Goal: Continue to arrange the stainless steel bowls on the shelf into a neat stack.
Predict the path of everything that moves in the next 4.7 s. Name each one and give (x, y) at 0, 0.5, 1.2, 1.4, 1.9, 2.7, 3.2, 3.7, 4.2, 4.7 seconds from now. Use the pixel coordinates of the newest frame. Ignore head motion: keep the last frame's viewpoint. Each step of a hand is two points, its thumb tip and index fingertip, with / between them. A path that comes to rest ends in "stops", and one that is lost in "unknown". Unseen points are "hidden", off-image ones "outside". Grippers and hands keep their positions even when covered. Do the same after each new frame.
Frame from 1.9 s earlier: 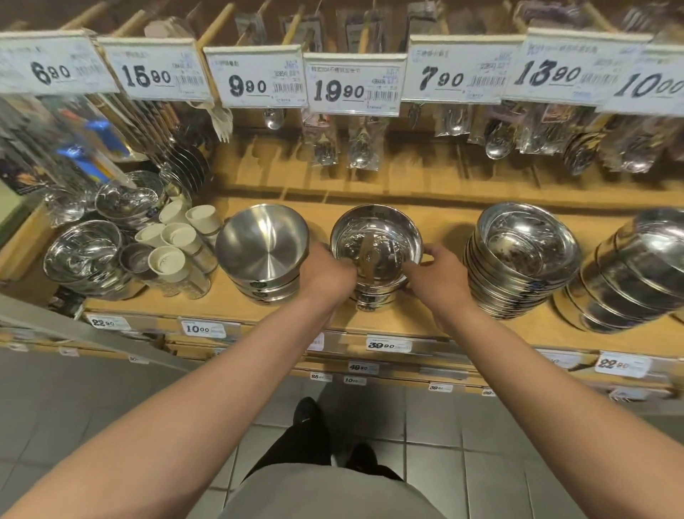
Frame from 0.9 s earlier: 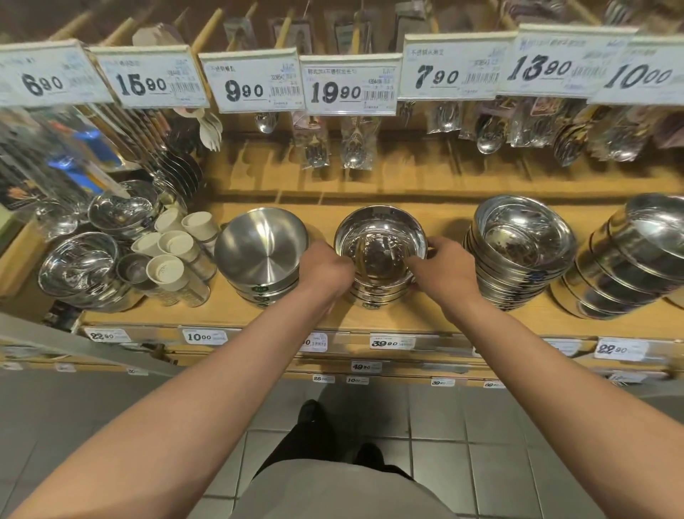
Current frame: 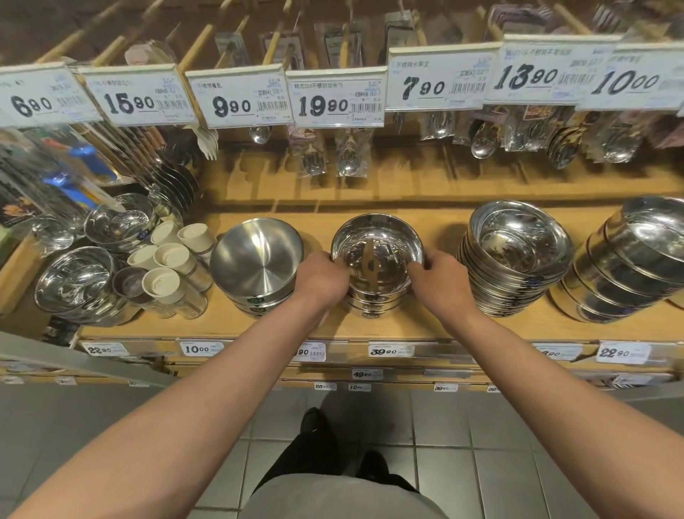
left hand: (337, 260)/(342, 270) (336, 260)/(342, 269) (343, 255)/(341, 266) (337, 245)/(344, 254) (334, 247)/(349, 256) (331, 253)/(349, 262) (316, 276)/(334, 291) (234, 308)/(245, 310) (228, 307)/(244, 306) (206, 317)/(218, 317)
right hand: (413, 261)/(406, 271) (414, 260)/(407, 269) (406, 259)/(399, 260) (413, 251)/(391, 255) (417, 255)/(394, 257) (414, 252)/(395, 246) (425, 271)/(416, 274) (430, 296)/(415, 297) (448, 309)/(432, 313) (402, 349)/(387, 345)

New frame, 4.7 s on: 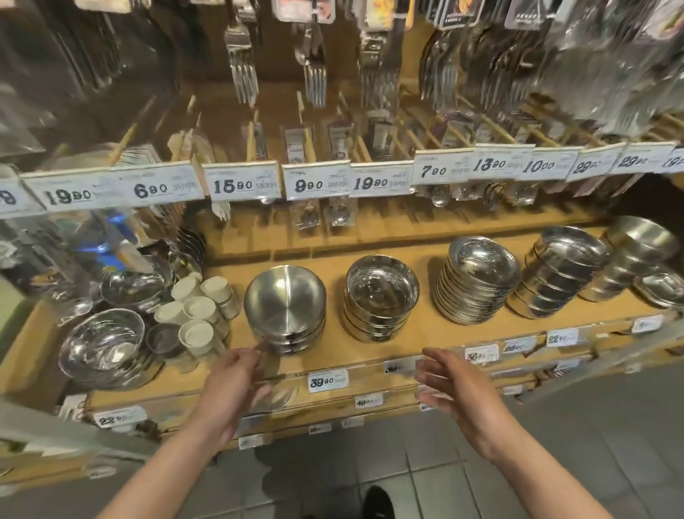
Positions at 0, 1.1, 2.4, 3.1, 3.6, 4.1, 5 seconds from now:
short stack of wide polished steel bowls: (379, 295) (383, 295) (310, 310) (274, 303) (271, 291) stops
short stack of wide brushed steel bowls: (285, 307) (313, 274) (334, 251) (334, 251) (334, 251) (334, 253) (373, 276)
left hand: (258, 355)/(266, 355) (299, 293)/(295, 282) (270, 312)/(289, 314) (241, 302)/(259, 308) (231, 306)/(250, 310) (281, 344)/(302, 343) (342, 280)/(358, 281)
right hand: (434, 351)/(419, 351) (416, 290)/(414, 273) (339, 293)/(326, 306) (303, 290)/(292, 295) (320, 283)/(312, 291) (340, 258)/(354, 261) (387, 280)/(392, 270)

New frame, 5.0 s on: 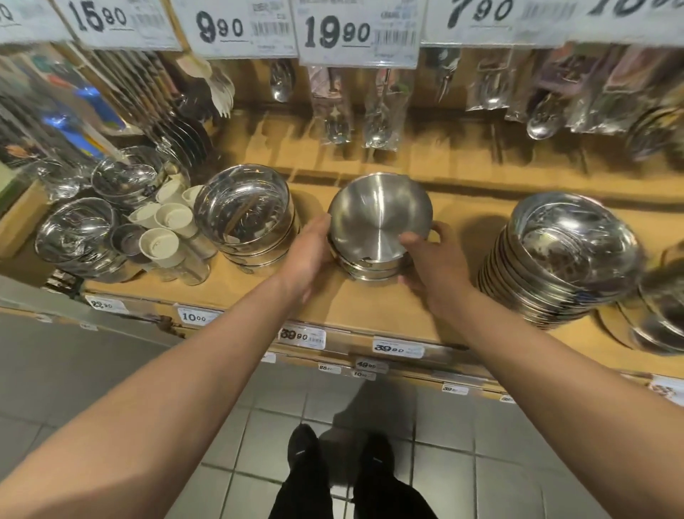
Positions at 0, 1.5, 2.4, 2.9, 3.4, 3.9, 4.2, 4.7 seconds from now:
left hand: (334, 219)/(355, 226) (333, 229)/(348, 237) (336, 227)/(352, 231) (332, 213)/(341, 226) (331, 213)/(347, 214) (330, 222)/(352, 226) (325, 217)/(350, 223) (318, 207)/(338, 214)
right hand: (402, 234)/(418, 221) (419, 226)/(411, 231) (416, 229)/(405, 227) (431, 230)/(426, 245) (423, 226)/(426, 218) (434, 221)/(409, 224) (434, 223)/(409, 228) (426, 219)/(405, 212)

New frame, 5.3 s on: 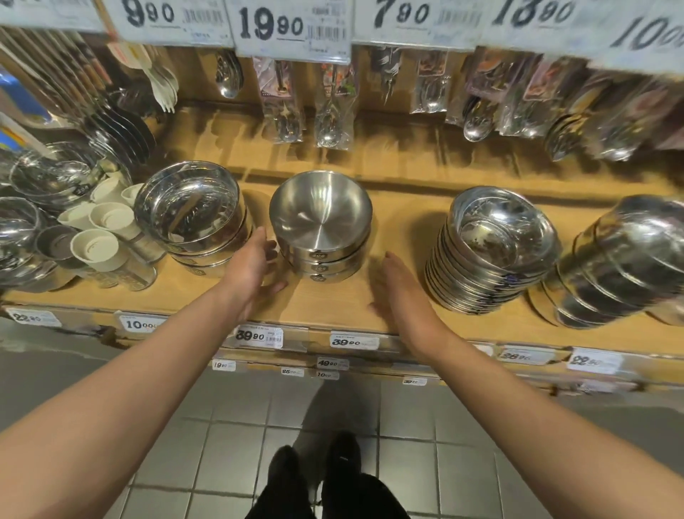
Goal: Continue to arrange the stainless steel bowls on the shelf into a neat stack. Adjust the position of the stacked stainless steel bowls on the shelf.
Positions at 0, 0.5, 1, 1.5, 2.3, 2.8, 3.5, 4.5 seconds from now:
tall stack of thin rimmed steel bowls: (493, 247) (493, 247) (493, 247) (493, 247) (493, 247) (493, 247) (493, 247) (460, 235)
left hand: (261, 224)/(282, 243) (342, 309)/(356, 327) (424, 311)/(441, 328) (564, 336)/(572, 348) (561, 292)/(542, 290) (508, 311)/(524, 317) (425, 230)/(422, 239) (415, 205)/(438, 221)
right hand: (381, 255)/(370, 248) (611, 381)/(567, 365) outside/(669, 388) outside outside/(680, 304) (665, 321)/(644, 315) (551, 265)/(536, 249) (538, 230)/(497, 227)

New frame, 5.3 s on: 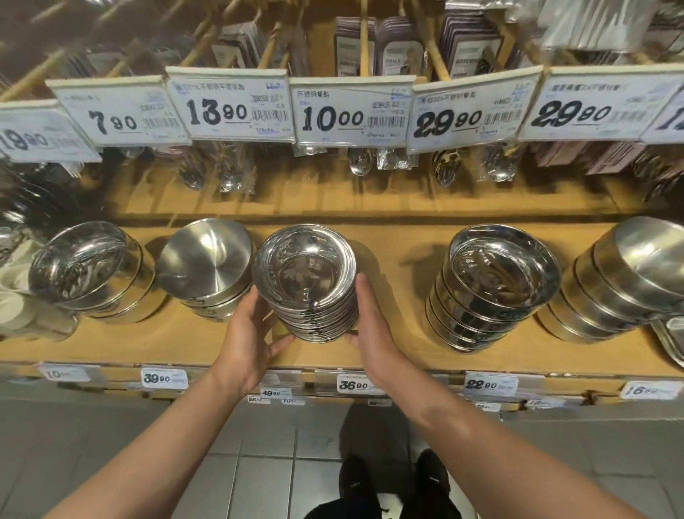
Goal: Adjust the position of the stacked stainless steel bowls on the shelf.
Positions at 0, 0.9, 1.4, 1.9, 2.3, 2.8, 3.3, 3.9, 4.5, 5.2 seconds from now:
stack of five polished steel bowls: (492, 285) (492, 285) (472, 281) (428, 285) stops
stack of five small brushed steel bowls: (616, 278) (616, 278) (616, 278) (616, 278) (616, 278) (616, 278) (616, 278) (603, 279) (544, 281) (540, 285)
left hand: (263, 284)/(286, 278) (429, 290)/(461, 293) (417, 288)/(450, 283) (372, 297)/(399, 298) (368, 309)/(393, 305) (431, 355)/(447, 360) (562, 281)/(556, 281) (558, 269)/(599, 266) (494, 283)/(503, 275) (323, 345)/(341, 348)
right hand: (357, 269)/(348, 260) (536, 290)/(519, 276) (509, 285)/(479, 280) (465, 286)/(442, 280) (465, 293)/(441, 285) (589, 344)/(555, 337) (683, 294)/(644, 286) (632, 276)/(623, 272) (574, 278)/(570, 275) (430, 370)/(415, 371)

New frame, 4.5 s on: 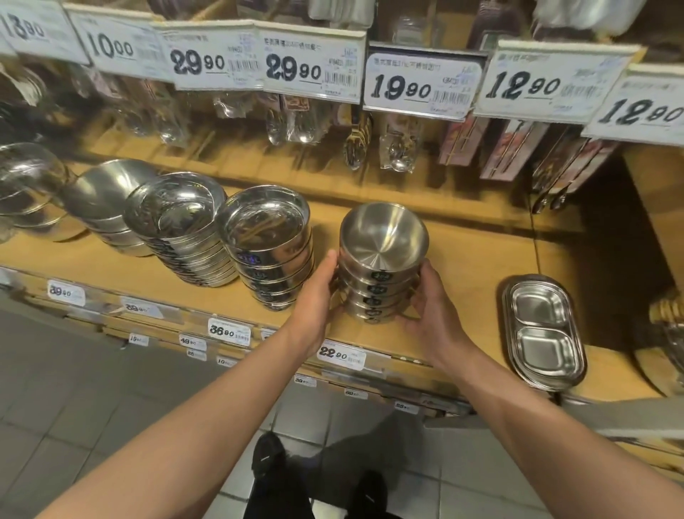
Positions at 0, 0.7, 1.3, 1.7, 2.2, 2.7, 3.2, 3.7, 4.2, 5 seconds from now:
tall stack of thin rimmed steel bowls: (180, 225) (180, 225) (180, 225) (182, 222) (162, 235) (153, 234) (120, 246) (148, 346) (443, 423) (489, 315)
left hand: (334, 251)/(356, 250) (168, 275)/(188, 283) (138, 209)/(164, 214) (156, 198)/(183, 213) (120, 206)/(157, 215) (111, 205)/(159, 220) (87, 214)/(133, 226) (110, 290)/(165, 300) (386, 340)/(427, 358) (440, 279)/(463, 284)
right hand: (413, 262)/(398, 254) (254, 315)/(256, 320) (201, 234)/(234, 232) (194, 231)/(232, 231) (194, 249)/(219, 244) (199, 240)/(191, 229) (163, 243)/(146, 229) (198, 367)/(191, 335) (541, 484)/(494, 412) (556, 332)/(522, 319)

